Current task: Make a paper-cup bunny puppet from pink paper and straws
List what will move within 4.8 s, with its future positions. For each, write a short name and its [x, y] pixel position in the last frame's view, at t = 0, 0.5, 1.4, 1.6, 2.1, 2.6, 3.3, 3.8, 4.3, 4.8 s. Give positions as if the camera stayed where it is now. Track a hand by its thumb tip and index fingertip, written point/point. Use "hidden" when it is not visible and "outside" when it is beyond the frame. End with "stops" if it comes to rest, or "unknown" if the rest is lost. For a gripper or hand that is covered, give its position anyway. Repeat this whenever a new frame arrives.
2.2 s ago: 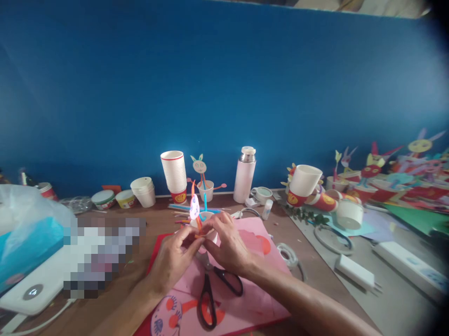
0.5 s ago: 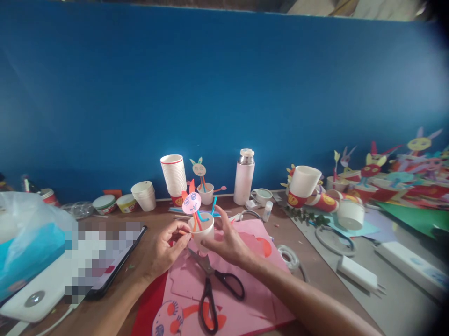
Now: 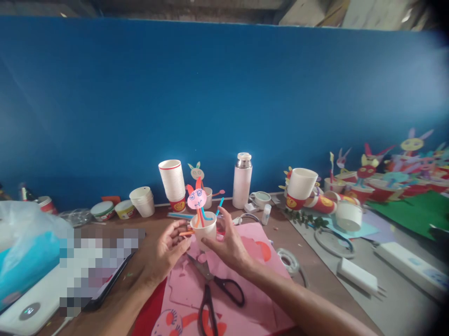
paper-cup bunny puppet with pink face and straws: [203, 226] [196, 230] [190, 232] [187, 234] [182, 234] [180, 233] [181, 234] [189, 246] [200, 255] [207, 266]
black-handled scissors: [213, 286] [213, 286] [213, 286] [213, 286] [209, 283] [224, 279] [235, 251] [235, 251] [238, 260] [240, 257]
right hand: [206, 240]/[219, 207] [200, 247]/[214, 212] [200, 249]/[202, 237] [205, 242]/[204, 234] [219, 283]/[223, 277] [232, 274]/[235, 275] [240, 263]/[231, 247] [233, 255]/[228, 246] [231, 264]/[230, 249] [235, 256]/[234, 243]

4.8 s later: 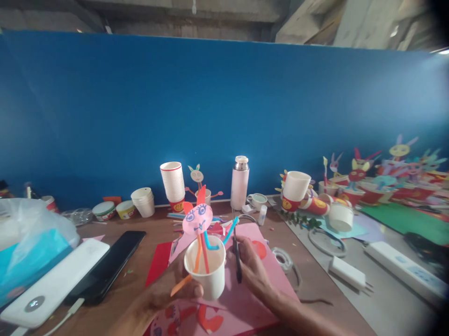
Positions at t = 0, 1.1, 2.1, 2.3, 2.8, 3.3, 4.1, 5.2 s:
paper-cup bunny puppet with pink face and straws: [206, 259] [194, 251] [191, 249] [190, 247] [187, 245] [190, 245] [187, 238] [180, 228]
left hand: [200, 287]/[208, 244] [185, 259]/[202, 249] [183, 251]/[200, 241] [183, 250]/[203, 240] [180, 245]/[198, 237] [182, 247]/[197, 236] [187, 242]/[190, 229] [183, 237]/[177, 223]
right hand: [232, 252]/[231, 241] [236, 262]/[224, 248] [230, 263]/[228, 253] [231, 263]/[227, 253] [229, 265]/[223, 253] [243, 262]/[235, 256] [244, 260]/[237, 252] [243, 248]/[240, 249]

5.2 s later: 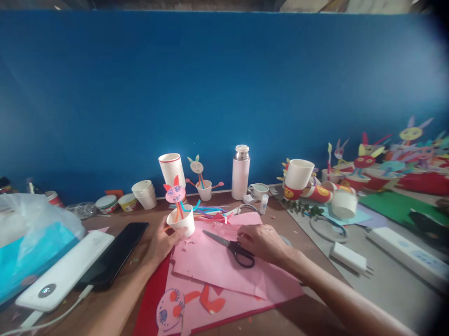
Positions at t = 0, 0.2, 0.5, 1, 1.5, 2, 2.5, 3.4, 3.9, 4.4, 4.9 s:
paper-cup bunny puppet with pink face and straws: [181, 218] [170, 213] stops
left hand: [184, 227]/[177, 214] [175, 220]/[167, 208] [171, 220]/[161, 208] [171, 220]/[159, 206] [159, 215]/[151, 210] [209, 255]/[211, 259] [201, 236]/[203, 243] [203, 243]/[206, 251] [203, 233]/[207, 233] [203, 233]/[203, 238] [202, 235]/[200, 236]
right hand: [244, 236]/[240, 237] [246, 230]/[243, 235] [246, 228]/[244, 233] [246, 227]/[243, 232] [258, 209]/[255, 212] [259, 217]/[256, 221] [247, 222]/[243, 227] [224, 231]/[224, 234] [208, 231]/[209, 237] [210, 226]/[209, 230] [225, 227]/[226, 234]

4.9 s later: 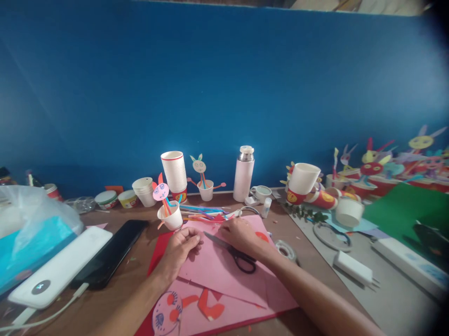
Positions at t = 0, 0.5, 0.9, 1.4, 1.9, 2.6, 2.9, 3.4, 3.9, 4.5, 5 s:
small white glue bottle: [266, 207] [266, 207] [266, 207] [266, 207] [266, 207] [218, 232] [212, 242] [208, 249] [196, 235] [196, 234] [203, 228]
left hand: [202, 237]/[200, 237] [201, 234]/[203, 227] [204, 235]/[207, 234] [206, 238]/[206, 243] [204, 235]/[203, 243] [213, 249]/[215, 255] [214, 252]/[216, 259] [210, 249]/[211, 256] [197, 231]/[202, 233] [196, 228]/[199, 227] [199, 231]/[201, 231]
right hand: [226, 229]/[227, 237] [213, 231]/[205, 226] [214, 232]/[209, 235] [208, 237]/[205, 242] [268, 198]/[273, 192] [216, 234]/[215, 233] [216, 237]/[217, 241] [230, 227]/[223, 221] [230, 237]/[227, 235] [216, 231]/[213, 232] [210, 232]/[207, 230]

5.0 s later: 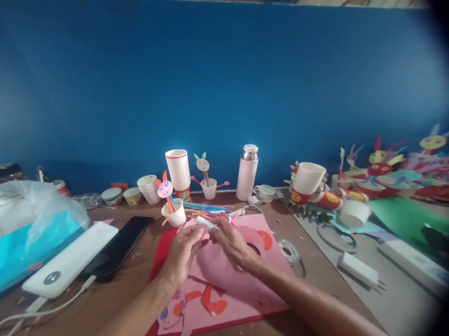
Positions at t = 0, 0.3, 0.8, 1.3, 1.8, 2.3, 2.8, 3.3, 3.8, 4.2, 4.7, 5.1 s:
small white glue bottle: [207, 225] [206, 225] [200, 225] [201, 227] [202, 228] [201, 227] [203, 230] [221, 212] [214, 227] stops
right hand: [214, 230]/[210, 228] [211, 230]/[206, 225] [212, 228]/[211, 244] [210, 233]/[212, 250] [208, 237]/[215, 246] [209, 234]/[214, 241] [215, 224]/[212, 248] [224, 215]/[222, 211] [215, 232]/[211, 227] stops

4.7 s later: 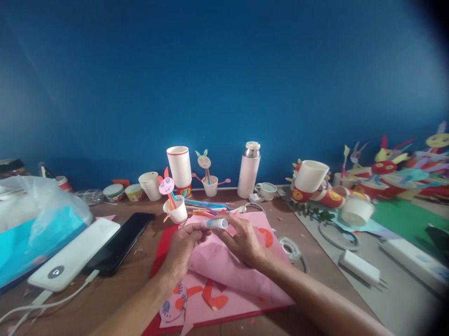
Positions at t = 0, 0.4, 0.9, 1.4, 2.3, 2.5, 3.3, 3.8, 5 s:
small white glue bottle: [216, 224] [217, 224] [217, 223] [218, 222] [217, 225] [219, 222] [218, 224] [226, 217] [223, 227]
left hand: [205, 233]/[210, 225] [204, 228]/[210, 227] [206, 227]/[211, 225] [205, 227]/[211, 225] [202, 229]/[208, 230] [203, 228]/[209, 229] [206, 232]/[211, 234] [202, 224]/[206, 224] [209, 229]/[215, 231]
right hand: [219, 229]/[213, 222] [218, 228]/[213, 223] [218, 228]/[214, 221] [220, 228]/[215, 223] [217, 231]/[215, 223] [219, 227]/[217, 221] [217, 230]/[216, 224] [229, 216]/[223, 220] [218, 232]/[217, 237]

